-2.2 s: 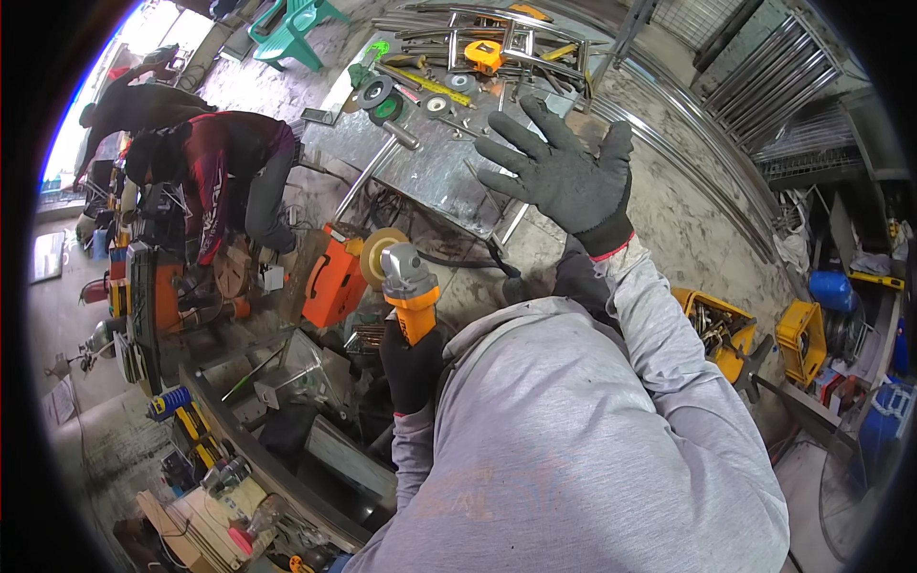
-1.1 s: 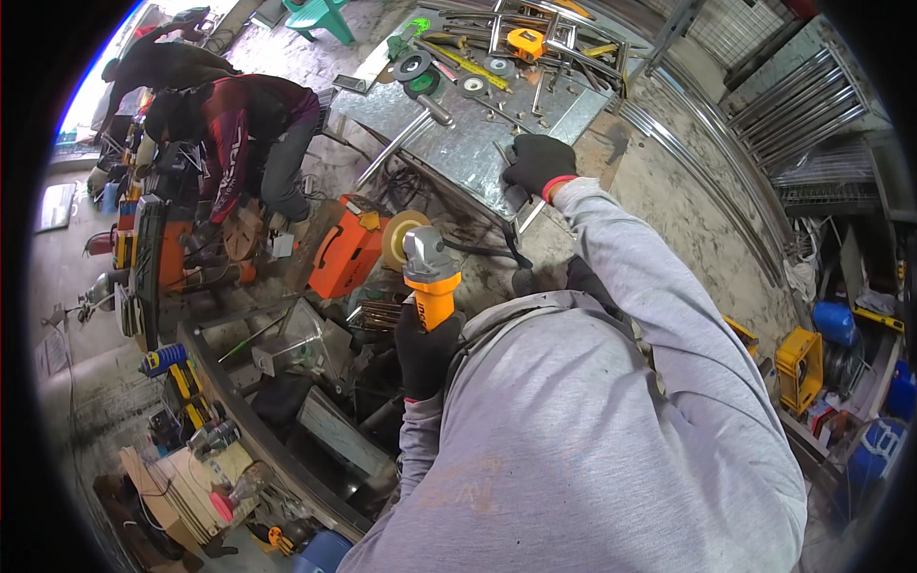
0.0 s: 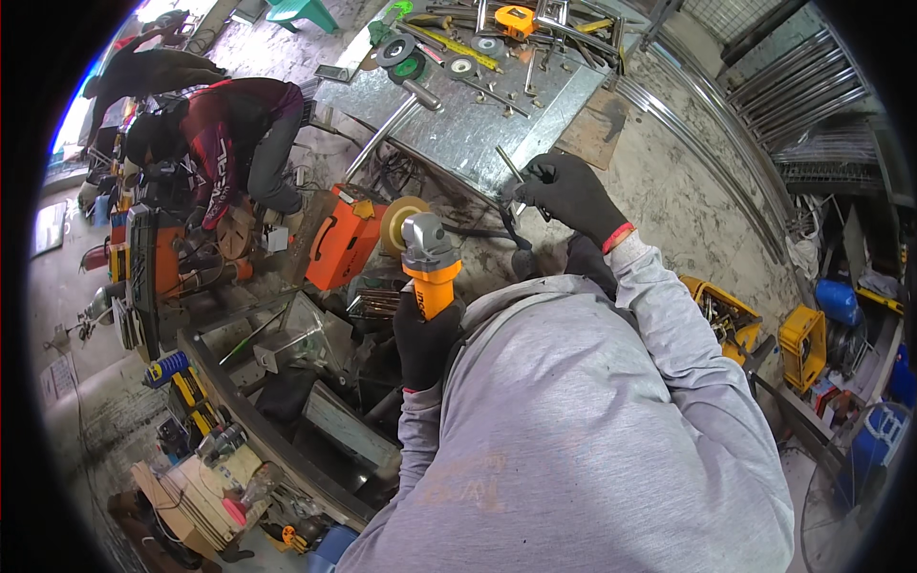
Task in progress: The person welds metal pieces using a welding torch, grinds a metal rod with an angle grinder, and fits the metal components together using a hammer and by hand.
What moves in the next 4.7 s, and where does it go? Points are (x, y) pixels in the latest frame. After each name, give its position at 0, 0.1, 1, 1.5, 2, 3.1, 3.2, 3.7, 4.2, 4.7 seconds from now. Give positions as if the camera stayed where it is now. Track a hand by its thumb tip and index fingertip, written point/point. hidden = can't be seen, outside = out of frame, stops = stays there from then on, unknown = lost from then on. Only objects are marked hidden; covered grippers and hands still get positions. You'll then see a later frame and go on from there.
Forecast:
orange angle grinder: (431, 274) (431, 274) (445, 280) (483, 277) (491, 275) (488, 271) (487, 270) (490, 269) stops
short bent metal rod: (521, 182) (519, 180) (520, 196) (518, 209) stops
left hand: (457, 304)/(443, 289) (456, 303)/(443, 291) (468, 311)/(447, 288) (488, 310)/(460, 276) (495, 308)/(468, 274) (495, 306)/(465, 271) stops
right hand: (520, 190)/(538, 195) (518, 188)/(537, 192) (535, 204)/(536, 212) (530, 217)/(527, 221) (527, 217)/(520, 218) stops

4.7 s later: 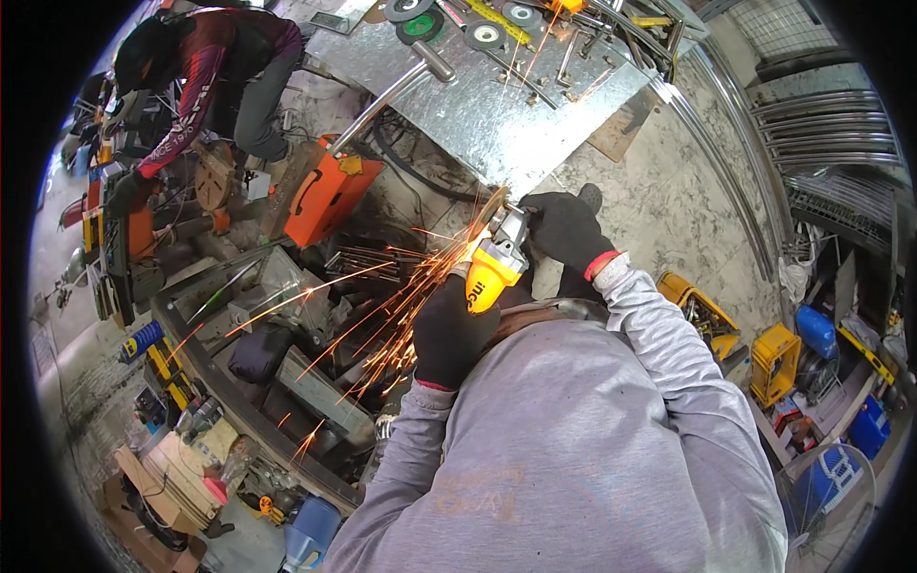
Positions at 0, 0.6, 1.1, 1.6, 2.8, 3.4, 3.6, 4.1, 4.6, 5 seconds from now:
orange angle grinder: (493, 266) (474, 277) (459, 277) (467, 284) (404, 273) (532, 208) (515, 204) (486, 202) (372, 171) (343, 66)
short bent metal rod: (523, 209) (519, 207) (521, 205) (515, 206) (519, 120) stops
left hand: (495, 307)/(467, 270) (479, 314)/(447, 270) (472, 310)/(437, 273) (479, 314)/(448, 276) (441, 292)/(417, 281) (503, 266)/(484, 223) (500, 259)/(488, 243) (493, 268)/(466, 229) (400, 222)/(378, 200) (347, 110)/(326, 95)
right hand: (534, 220)/(522, 210) (535, 218)/(525, 221) (535, 213)/(526, 219) (524, 221)/(522, 229) (479, 207)/(482, 189) (524, 205)/(514, 190) (508, 212)/(490, 177) (479, 217)/(453, 181) (476, 194)/(470, 152) (528, 129)/(523, 116)

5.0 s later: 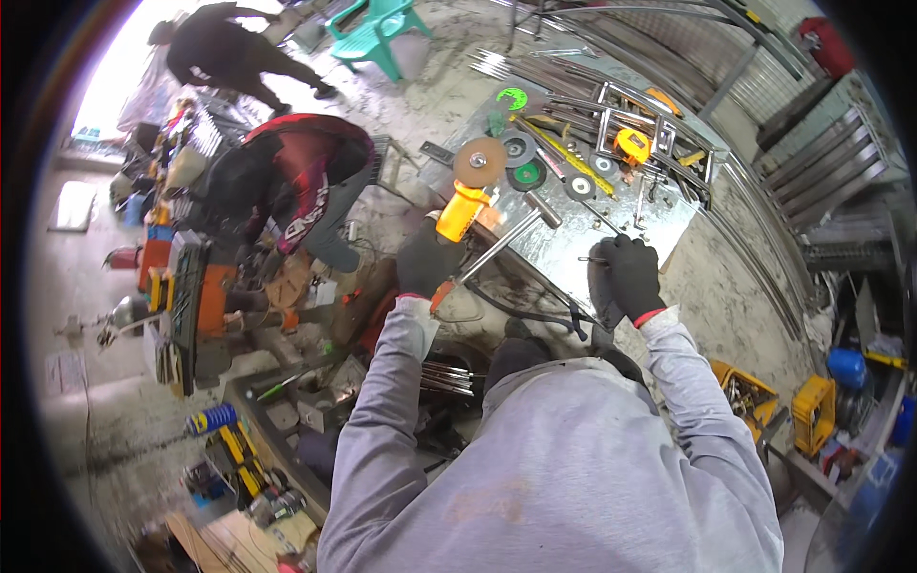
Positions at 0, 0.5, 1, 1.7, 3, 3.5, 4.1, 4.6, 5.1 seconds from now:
orange angle grinder: (463, 208) (474, 186) (466, 187) (473, 192) stops
short bent metal rod: (599, 261) (593, 258) (602, 268) (613, 273) hidden hidden hidden hidden hidden
T-shaped steel hammer: (507, 239) (507, 239) (507, 239) (504, 229) (619, 323) (657, 333) (631, 332) (625, 334) (608, 344)
left hand: (459, 245)/(436, 228) (474, 220)/(451, 209) (464, 221)/(438, 212) (482, 249)/(466, 231) (567, 353)/(568, 347) (620, 331)/(624, 301) (620, 317)/(624, 299) (616, 318)/(623, 296) (596, 326)/(599, 303)
right hand: (606, 263)/(601, 252) (604, 264)/(600, 260) (613, 254)/(607, 259) (617, 258)/(612, 266) (604, 318)/(597, 306) (602, 311)/(599, 301) (601, 308)/(602, 302) stops

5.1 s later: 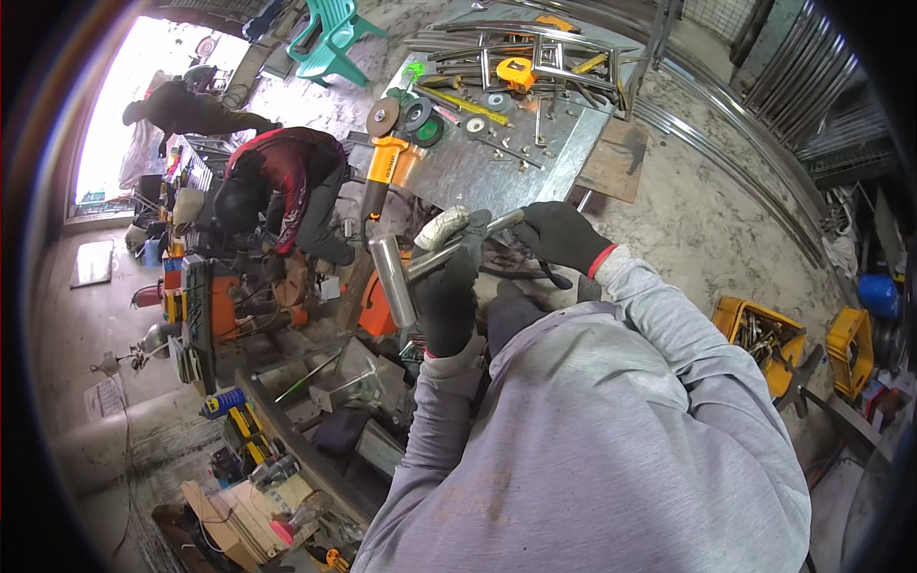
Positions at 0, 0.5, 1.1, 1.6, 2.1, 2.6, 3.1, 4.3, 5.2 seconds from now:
short bent metal rod: hidden hidden hidden (513, 234) (517, 229) hidden hidden (512, 223) (544, 227)
T-shaped steel hammer: (447, 251) (442, 270) (458, 282) (356, 293) (460, 233) (464, 255) (462, 264) (462, 257) (478, 299)
left hand: (467, 243)/(463, 220) (436, 271)/(426, 246) (440, 283)/(440, 264) (355, 266)/(356, 251) (471, 234)/(463, 223) (489, 238)/(476, 240) (488, 243)/(478, 252) (471, 250)/(463, 256) (489, 301)/(485, 312)
right hand: (516, 230)/(521, 225) (511, 235)/(519, 230) (525, 230)/(528, 229) (521, 232)/(518, 224) (520, 229)/(515, 218) (521, 234)/(514, 223) (520, 234)/(515, 223) (517, 226)/(515, 218) (530, 223)/(540, 233)

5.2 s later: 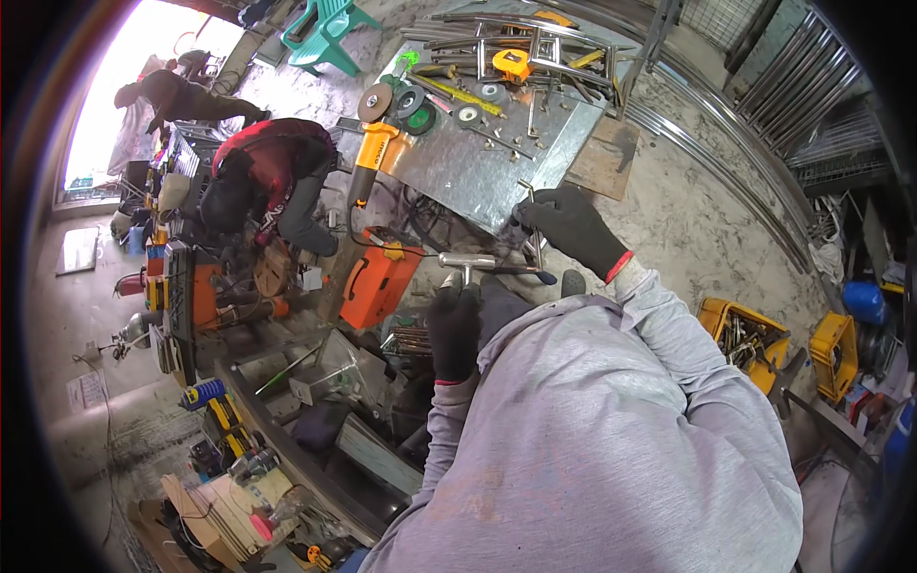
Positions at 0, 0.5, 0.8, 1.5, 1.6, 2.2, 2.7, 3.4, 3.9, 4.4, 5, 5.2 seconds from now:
short bent metal rod: (534, 218) (538, 219) (537, 218) (534, 242) (537, 241) (544, 240) (548, 239) (555, 233) (564, 214) (555, 219) (544, 222) (523, 208)
T-shaped steel hammer: (464, 289) (482, 292) (482, 291) (480, 291) (481, 290) (482, 290) (484, 289) (483, 289) (459, 251) (460, 199) (459, 209) (459, 209)
left hand: (476, 291)/(472, 303) (487, 308)/(487, 305) (489, 306)/(487, 307) (489, 300)/(485, 300) (492, 295)/(488, 298) (488, 294)/(489, 304) (488, 297)/(486, 304) (486, 296)/(487, 303) (466, 254)/(457, 242) (474, 195)/(463, 184) (549, 230)/(546, 228) (527, 225)/(529, 224)
right hand: (521, 212)/(530, 224) (523, 212)/(528, 224) (523, 211)/(524, 223) (531, 227)/(514, 233) (540, 225)/(515, 229) (538, 221)/(511, 221) (543, 213)/(506, 215) (547, 201)/(512, 205) (569, 171)/(520, 169) (562, 183)/(515, 180) (546, 200)/(525, 190) (593, 178)/(575, 181)

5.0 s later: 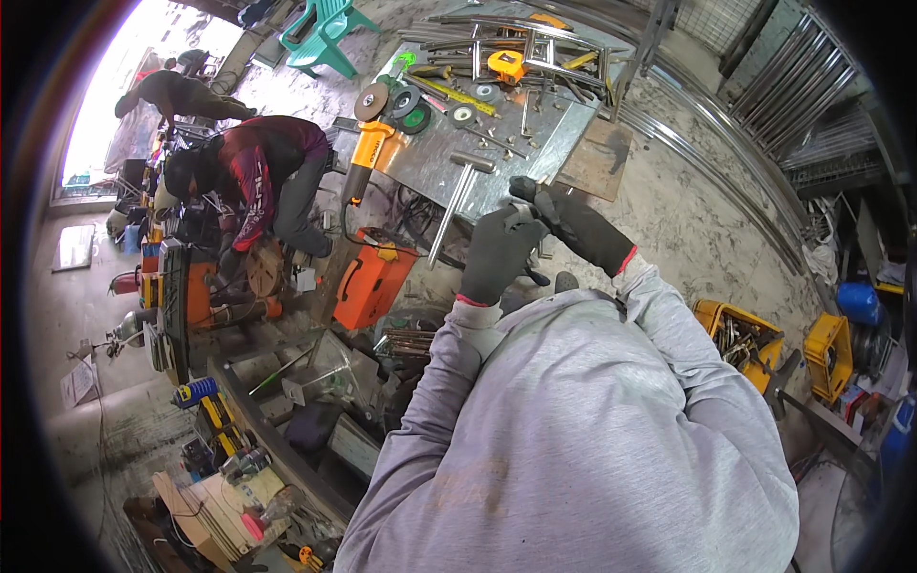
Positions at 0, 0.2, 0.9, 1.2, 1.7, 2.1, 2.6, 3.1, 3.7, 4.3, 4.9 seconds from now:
short bent metal rod: (537, 218) (517, 204) (514, 210) (517, 209) (507, 204) (502, 204) (503, 209) hidden hidden hidden hidden
T-shaped steel hammer: (454, 205) (454, 205) (454, 205) (454, 205) (454, 205) (453, 203) (440, 224) (472, 247) (465, 246) (471, 249) (480, 248)
left hand: (542, 226)/(539, 224) (520, 221)/(523, 220) (515, 237)/(510, 223) (511, 242)/(505, 225) (505, 229)/(491, 218) (463, 224)/(439, 203) (446, 239)/(450, 225) (470, 261)/(468, 262) (470, 258)/(468, 256) (469, 268)/(471, 263) (472, 266)/(475, 260)
right hand: (539, 195)/(519, 187) (587, 175)/(569, 179) (524, 223)/(514, 203) (513, 227)/(501, 212) (511, 210)/(501, 191) (516, 206)/(500, 181) (513, 210)/(494, 186) (511, 217)/(492, 195) stops

